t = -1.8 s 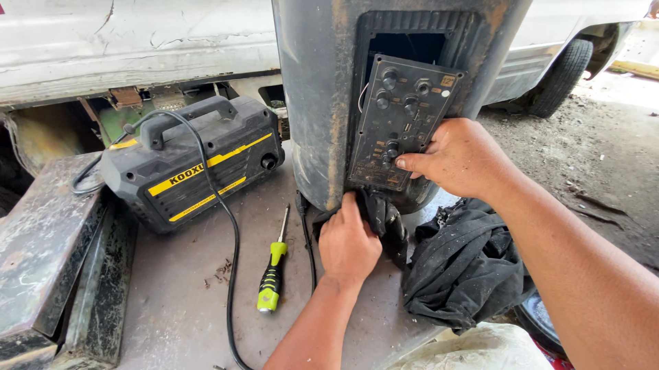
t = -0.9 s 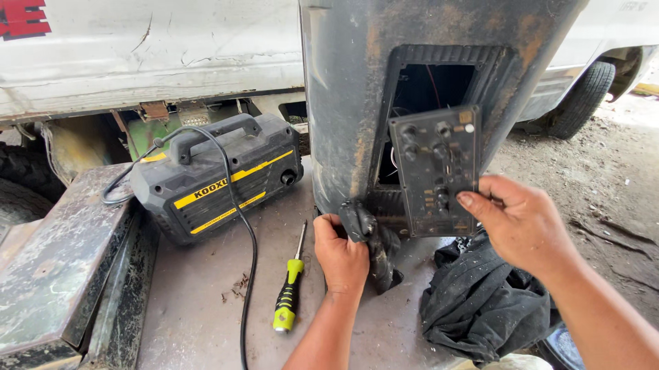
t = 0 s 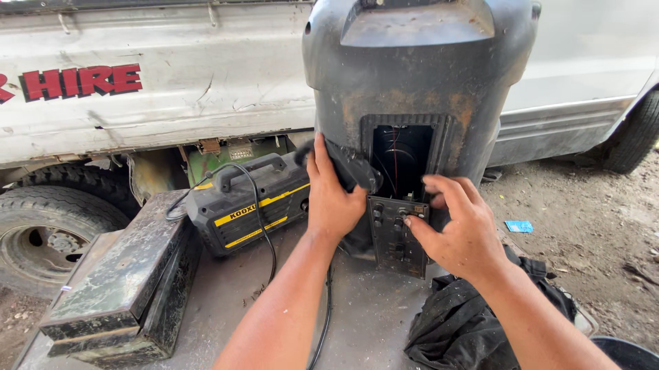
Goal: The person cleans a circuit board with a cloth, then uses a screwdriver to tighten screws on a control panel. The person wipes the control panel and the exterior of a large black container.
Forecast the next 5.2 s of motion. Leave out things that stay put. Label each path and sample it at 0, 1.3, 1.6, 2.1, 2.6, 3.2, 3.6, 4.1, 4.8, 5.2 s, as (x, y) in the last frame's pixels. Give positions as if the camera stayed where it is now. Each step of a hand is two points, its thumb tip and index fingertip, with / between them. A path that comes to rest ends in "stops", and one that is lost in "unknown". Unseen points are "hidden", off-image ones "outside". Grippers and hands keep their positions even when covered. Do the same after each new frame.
small black wiping cloth: (352, 173) (358, 145) (351, 163) (351, 194) (348, 189) (322, 170) (294, 161) (331, 149) (366, 155) (357, 202)
left hand: (366, 175)/(312, 132) (369, 145)/(305, 95) (359, 171)/(306, 109) (368, 206)/(322, 154) (351, 188)/(326, 152) (309, 155)/(304, 143) (274, 132)/(283, 139) (355, 186)/(351, 168) (360, 192)/(359, 177) (366, 237)/(361, 236)
right hand: (413, 220)/(427, 180) (422, 126)/(450, 46) (429, 117)/(447, 35) (424, 121)/(446, 35) (424, 118)/(450, 38) (420, 118)/(445, 36) (422, 118)/(445, 37) (423, 125)/(444, 37) (424, 117)/(446, 35) (423, 118)/(447, 37)

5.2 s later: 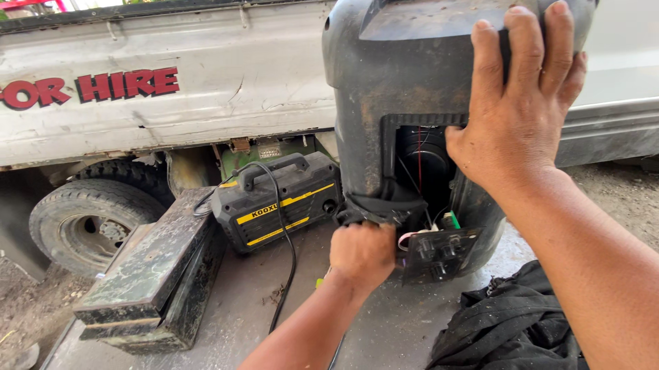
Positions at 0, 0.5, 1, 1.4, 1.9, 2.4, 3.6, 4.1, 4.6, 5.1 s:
small black wiping cloth: (379, 211) (364, 248) (370, 195) (357, 212) (348, 231) (351, 200) (344, 172) (357, 102) (371, 107) (395, 103)
left hand: (387, 249)/(383, 247) (377, 276)/(377, 262) (374, 198)/(353, 183) (404, 235)/(346, 197) (344, 222)/(344, 219) (341, 173)/(342, 162) (332, 120)/(341, 112) (371, 112)/(332, 67) (385, 117)/(340, 73) (408, 159)/(416, 112)

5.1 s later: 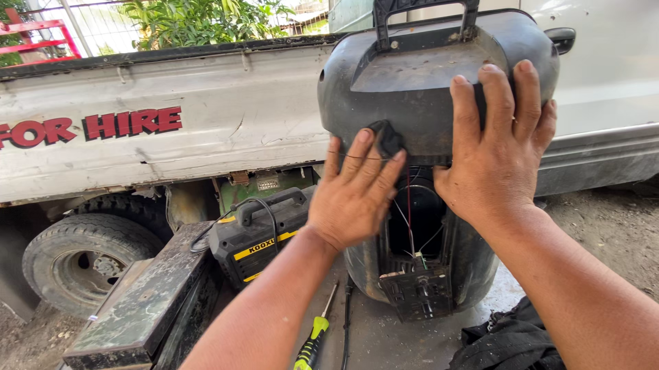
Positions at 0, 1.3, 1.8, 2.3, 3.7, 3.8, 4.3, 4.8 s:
small black wiping cloth: (383, 141) (364, 234) (369, 240) (380, 222) (398, 274) (402, 274) (393, 246) (450, 229)
left hand: (398, 192)/(403, 149) (382, 236)/(363, 228) (375, 233)/(361, 224) (372, 218)/(360, 216) (455, 279)/(461, 269) (469, 283)/(473, 275) (441, 259)/(435, 235) (456, 259)/(452, 229)
right hand: (441, 161)/(456, 83) (442, 156)/(457, 80) (440, 153)/(467, 79) (446, 239)/(522, 206) (453, 280)/(475, 258) (455, 275)/(467, 263) (450, 261)/(503, 224) (436, 291)/(476, 255)

